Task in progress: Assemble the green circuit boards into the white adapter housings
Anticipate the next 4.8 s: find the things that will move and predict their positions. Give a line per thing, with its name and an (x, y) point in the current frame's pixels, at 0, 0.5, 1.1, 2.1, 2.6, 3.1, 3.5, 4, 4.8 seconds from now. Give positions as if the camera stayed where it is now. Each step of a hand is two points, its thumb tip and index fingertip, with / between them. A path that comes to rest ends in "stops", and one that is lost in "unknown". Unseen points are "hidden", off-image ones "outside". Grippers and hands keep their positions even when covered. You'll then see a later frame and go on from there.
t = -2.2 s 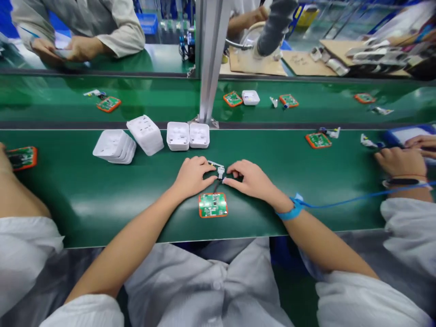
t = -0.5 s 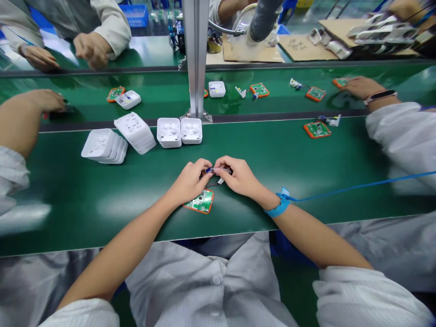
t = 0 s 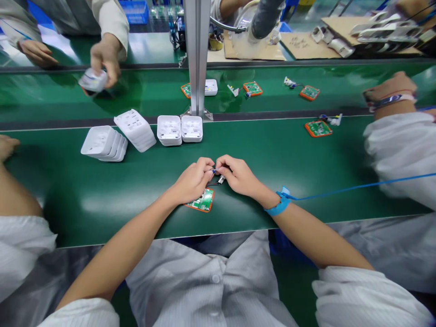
green circuit board in orange frame: (201, 201) (202, 202) (225, 196) (225, 187) hidden hidden hidden hidden hidden
white adapter housing: (169, 127) (169, 127) (168, 133) (205, 181) (206, 182) (203, 181) stops
left hand: (212, 171)/(214, 169) (212, 171)/(211, 168) (179, 149)/(183, 123) (210, 196)/(208, 169) (209, 202)/(204, 176) (209, 201)/(202, 178) (210, 200)/(201, 179) (209, 199)/(201, 180) (207, 199)/(198, 178)
right hand: (219, 168)/(218, 172) (217, 169)/(217, 172) (226, 166)/(226, 167) (210, 169)/(206, 173) (204, 183)/(206, 175) (206, 179)/(207, 183) (207, 181)/(206, 182) (205, 182)/(206, 183) (201, 184)/(203, 187)

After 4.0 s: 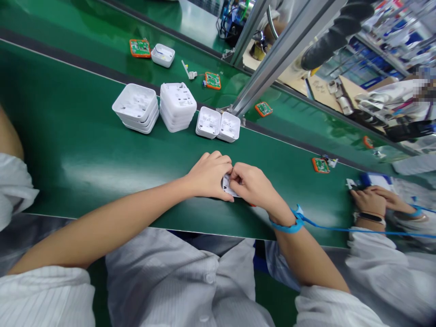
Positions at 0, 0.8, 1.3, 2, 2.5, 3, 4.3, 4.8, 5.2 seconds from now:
green circuit board in orange frame: hidden hidden hidden (262, 187) (279, 88) (239, 70) stops
white adapter housing: (229, 184) (230, 185) (232, 184) (241, 169) (289, 106) (231, 93) stops
green circuit board in orange frame: (264, 109) (264, 109) (264, 109) (264, 109) (264, 109) (264, 109) (172, 61) (218, 104) (313, 193)
left hand: (233, 200)/(227, 179) (232, 200)/(226, 176) (230, 200)/(227, 177) (226, 186)/(238, 169) (221, 179)/(225, 164) (222, 179)/(224, 170) (226, 173)/(223, 171) (230, 187)/(232, 182) (222, 189)/(221, 188)
right hand: (234, 182)/(235, 183) (230, 183)/(229, 186) (235, 184)/(238, 185) (231, 180)/(238, 172) (259, 113)/(259, 112) (242, 125)/(243, 122) (171, 80)/(184, 63) unknown

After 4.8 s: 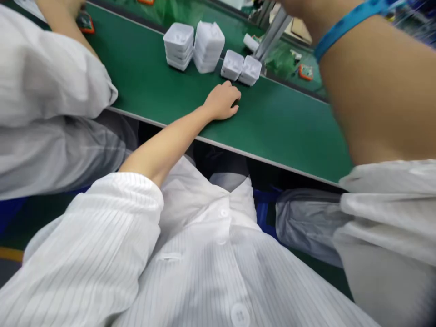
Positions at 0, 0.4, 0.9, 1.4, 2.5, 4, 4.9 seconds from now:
green circuit board in orange frame: (226, 24) (269, 27) (248, 97) (241, 95) (242, 99) (245, 127) (245, 113)
white adapter housing: (232, 64) (232, 64) (232, 64) (232, 64) (232, 64) (225, 56) (233, 99)
left hand: (236, 106)/(238, 105) (230, 105)/(229, 102) (250, 78)/(248, 82) (249, 82)/(250, 81) (249, 89)/(250, 85) (235, 71)/(247, 46) (237, 111)/(240, 78)

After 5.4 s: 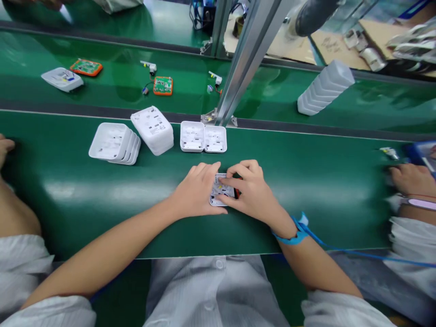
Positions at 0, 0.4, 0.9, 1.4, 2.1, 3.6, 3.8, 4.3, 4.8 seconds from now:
green circuit board in orange frame: (238, 193) (248, 171) (248, 171) (248, 171) (239, 183) (153, 80) stops
white adapter housing: (222, 190) (221, 192) (213, 193) (208, 199) (200, 205) (139, 40) stops
tall stack of white housings: (326, 88) (326, 88) (326, 88) (326, 88) (326, 88) (232, 69) (267, 70) (239, 124) (217, 117)
white adapter housing: hidden hidden hidden hidden hidden hidden hidden (259, 117) (230, 104)
left hand: (226, 210)/(223, 165) (225, 209)/(224, 169) (225, 208)/(224, 170) (224, 210)/(224, 169) (225, 198)/(228, 175) (213, 185)/(213, 177) (213, 185)/(213, 177) (202, 169)/(197, 153) (202, 169)/(199, 154)
right hand: (219, 192)/(222, 184) (223, 186)/(225, 192) (221, 186)/(224, 193) (231, 191)/(236, 191) (220, 194)/(222, 174) (232, 91)/(238, 74) (238, 98)/(268, 80) (217, 148)/(255, 133) (204, 142)/(234, 119)

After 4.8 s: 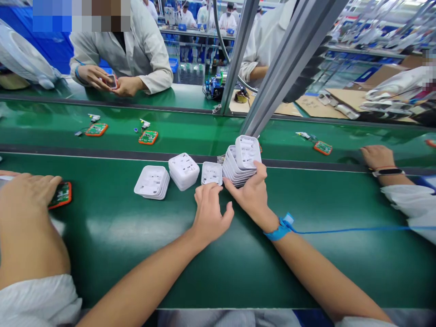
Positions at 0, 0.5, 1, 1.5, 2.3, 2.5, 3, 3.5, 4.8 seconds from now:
green circuit board in orange frame: (97, 130) (97, 130) (97, 130) (97, 130) (95, 111) (72, 64) (253, 258) (239, 230) (232, 235)
left hand: (227, 203)/(225, 190) (237, 218)/(232, 219) (241, 229)/(235, 224) (223, 199)/(218, 207) (104, 106)/(97, 113) (88, 77)/(99, 94) (252, 276)/(238, 227) (237, 216)/(232, 194) (239, 209)/(235, 213)
right hand: (226, 180)/(253, 162) (224, 186)/(260, 167) (223, 186)/(259, 167) (223, 195)/(257, 173) (240, 187)/(261, 175) (240, 197)/(261, 187) (246, 204)/(241, 200) (254, 193)/(246, 188) (242, 204)/(239, 207)

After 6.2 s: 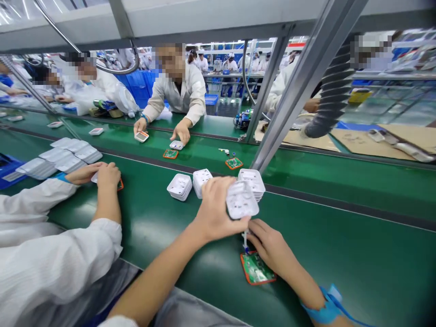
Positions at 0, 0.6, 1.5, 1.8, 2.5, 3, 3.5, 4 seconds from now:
green circuit board in orange frame: (258, 268) (242, 274) (251, 280) (246, 264) (244, 233) (244, 233) (244, 233) hidden
white adapter housing: (241, 200) (215, 247) (233, 257) (233, 254) (229, 248) (227, 251) (229, 252) (226, 247)
left hand: (244, 216)/(239, 184) (216, 256)/(208, 237) (244, 276)/(227, 272) (241, 281)/(228, 267) (230, 276)/(232, 273) (226, 272)/(230, 271) (221, 269)/(228, 271) (221, 264)/(225, 272)
right hand: (249, 234)/(239, 225) (229, 240)/(219, 231) (235, 249)/(241, 257) (232, 261)/(234, 251) (228, 250)/(227, 254) (229, 255)/(229, 257) (235, 253)/(240, 261) (228, 240)/(234, 243)

